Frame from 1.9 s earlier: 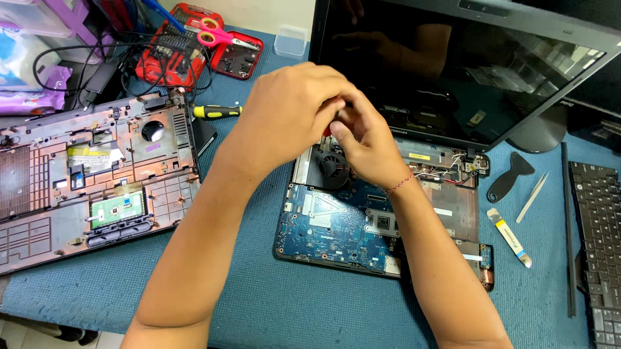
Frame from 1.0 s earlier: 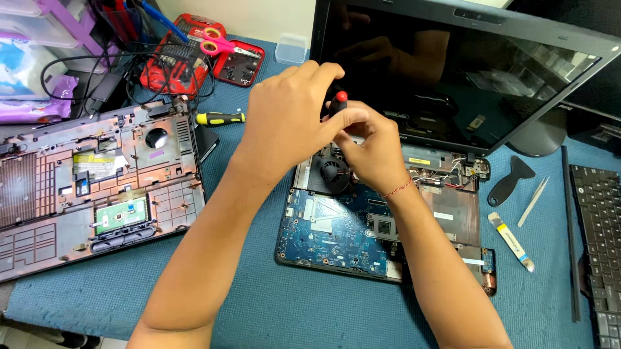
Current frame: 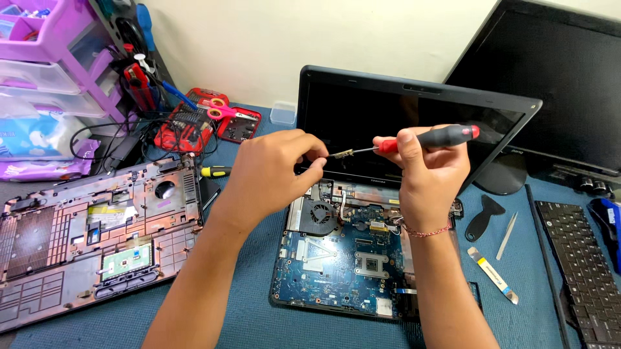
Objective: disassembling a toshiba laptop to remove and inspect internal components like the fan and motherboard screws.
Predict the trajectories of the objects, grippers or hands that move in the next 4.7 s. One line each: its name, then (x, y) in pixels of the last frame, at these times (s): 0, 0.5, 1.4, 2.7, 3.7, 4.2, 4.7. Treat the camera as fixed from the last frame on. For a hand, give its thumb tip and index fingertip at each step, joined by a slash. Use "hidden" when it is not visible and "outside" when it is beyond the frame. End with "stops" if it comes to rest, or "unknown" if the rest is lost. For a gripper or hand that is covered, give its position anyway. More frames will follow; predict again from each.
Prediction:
red and black screwdriver: (406, 143) (404, 147) (394, 158) (399, 154) (443, 166) (548, 255) (532, 251)
black laptop cooling fan: (318, 215) (318, 215) (329, 221) stops
left hand: (320, 160)/(316, 163) (331, 156)/(328, 159) (335, 243)/(324, 199) (330, 245)/(323, 200) (325, 242)/(315, 219) (329, 243)/(313, 212) (327, 241)/(316, 206)
right hand: (404, 130)/(422, 128) (403, 131)/(413, 144) (386, 140)/(396, 155) (376, 148)/(413, 164) (426, 171)/(457, 173) (548, 237)/(561, 241) (515, 232)/(522, 239)

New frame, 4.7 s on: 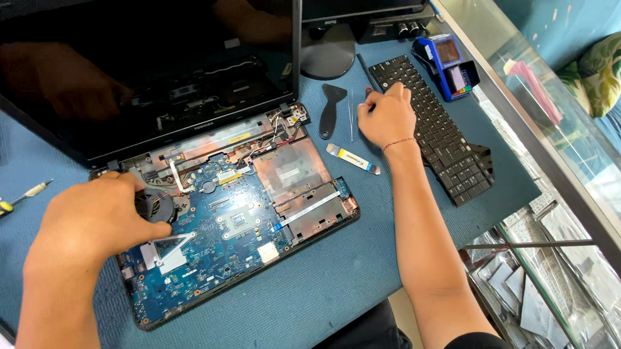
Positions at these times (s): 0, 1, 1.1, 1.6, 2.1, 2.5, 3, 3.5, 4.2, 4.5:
metal tweezers: (350, 118) (211, 163) (184, 165) (200, 145) (194, 158) (187, 165) (189, 165) (192, 160) stops
black laptop cooling fan: (155, 207) (168, 202) (168, 203) (169, 202) hidden hidden hidden hidden hidden hidden
left hand: (169, 227)/(139, 194) (179, 225)/(143, 185) (176, 224)/(143, 185) (171, 222)/(145, 180) (178, 190)/(175, 179) (178, 189)/(174, 184) stops
right hand: (356, 109)/(364, 113) (224, 164)/(208, 147) (204, 173)/(180, 162) (191, 155)/(182, 151) (183, 173)/(181, 173) (176, 179)/(178, 181) (177, 184)/(175, 184) (177, 177)/(174, 178) stops

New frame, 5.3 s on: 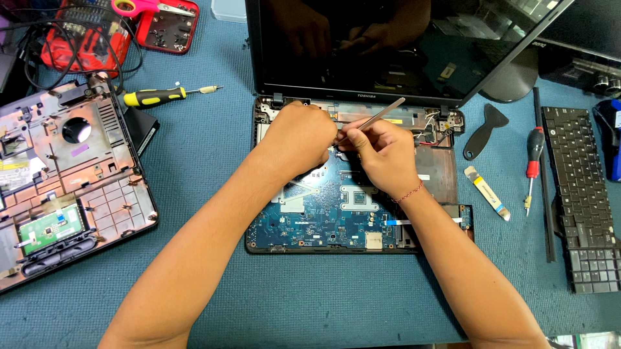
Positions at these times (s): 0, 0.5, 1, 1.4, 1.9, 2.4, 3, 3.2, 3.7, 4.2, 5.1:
metal tweezers: (369, 121) (369, 121) (369, 122) (365, 125) (366, 129) (370, 121) (368, 121) (369, 120) (367, 119) (372, 115) (546, 151)
black laptop cooling fan: hidden (298, 165) (297, 167) (299, 167) (298, 168) (297, 169) (289, 162) (288, 159) (272, 145) (203, 131) (197, 152)
left hand: (319, 144)/(319, 142) (317, 137)/(314, 131) (319, 130)/(319, 128) (319, 133)/(322, 131) (324, 142)/(320, 137) (324, 138)/(324, 134) (315, 142)/(311, 138) (307, 143)/(301, 136) (269, 170)/(267, 113) (218, 150)/(176, 106) (227, 143)/(194, 114)
right hand: (350, 128)/(344, 126) (352, 125)/(348, 121) (353, 125)/(347, 119) (345, 128)/(341, 125) (342, 134)/(337, 133) (352, 125)/(346, 122) (350, 124)/(345, 121) (352, 124)/(346, 122) (351, 125)/(346, 124) (350, 125)/(344, 126) (544, 151)/(550, 151)

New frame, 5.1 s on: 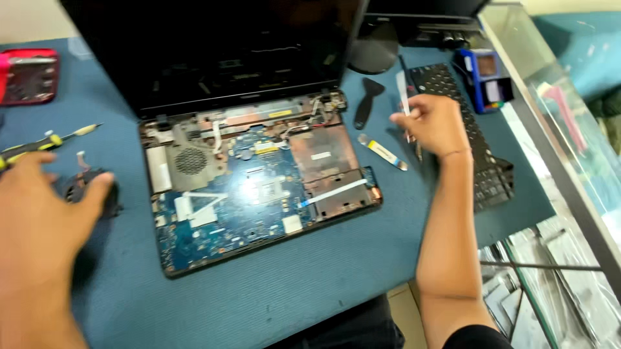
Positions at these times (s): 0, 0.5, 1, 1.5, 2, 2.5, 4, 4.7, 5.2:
red and black screwdriver: (411, 131) (414, 126) (448, 93) (315, 158) (288, 188) (287, 192) (290, 188) stops
metal tweezers: (405, 105) (387, 134) stops
right hand: (400, 105)/(405, 104) (404, 121)/(415, 124) (438, 91)/(447, 98) (308, 160)/(314, 147) (280, 196)/(287, 188) (282, 199)/(289, 191) (283, 192)/(291, 186) stops

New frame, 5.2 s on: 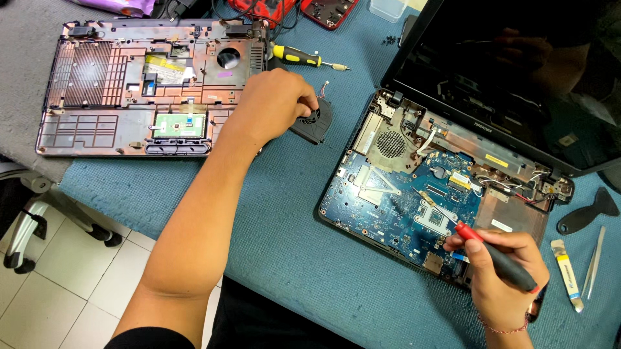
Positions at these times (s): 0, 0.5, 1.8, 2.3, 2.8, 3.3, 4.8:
red and black screwdriver: (476, 240) (475, 240) (474, 240) (476, 240) (502, 244) (503, 246) hidden
metal tweezers: (593, 264) (593, 264) (593, 264) (593, 264) (593, 264) (593, 264) outside
tiny screw: hidden hidden (361, 127) (363, 132) (447, 245) (463, 246) hidden
left hand: (308, 110)/(314, 109) (308, 115)/(310, 108) (358, 128)/(347, 107) (361, 136)/(344, 108) (446, 242)/(424, 227) (456, 246)/(426, 233) (426, 219)/(399, 201)
right hand: (471, 239)/(481, 237) (470, 239)/(478, 236) (469, 241)/(478, 239) (473, 240)/(483, 237) (451, 252)/(489, 264) (466, 245)/(491, 264) outside

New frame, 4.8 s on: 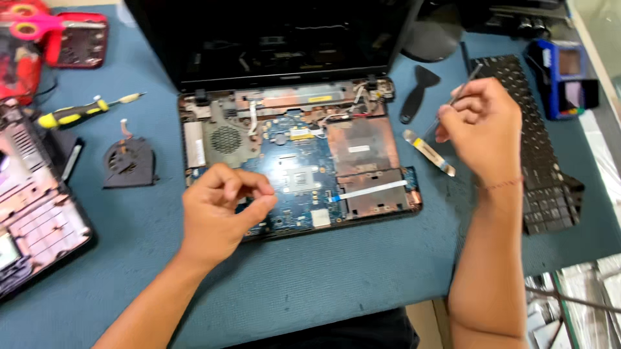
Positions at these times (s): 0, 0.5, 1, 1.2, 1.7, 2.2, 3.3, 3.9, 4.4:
metal tweezers: (456, 99) (346, 185) (347, 182) (346, 184) (344, 185) (346, 184) (351, 185) stops
left hand: (266, 198)/(227, 200) (276, 202)/(239, 205) (275, 201)/(240, 201) (275, 201)/(240, 201) (277, 200)/(241, 202) (277, 202)/(240, 201) (276, 200)/(242, 203) (281, 205)/(242, 206) (281, 208)/(239, 206)
right hand: (438, 114)/(447, 111) (348, 188)/(355, 178) (347, 186)/(354, 177) (346, 187)/(353, 177) (342, 190)/(351, 181) (345, 189)/(354, 180) (355, 188)/(362, 178) (356, 187)/(363, 177) (358, 185)/(367, 174)

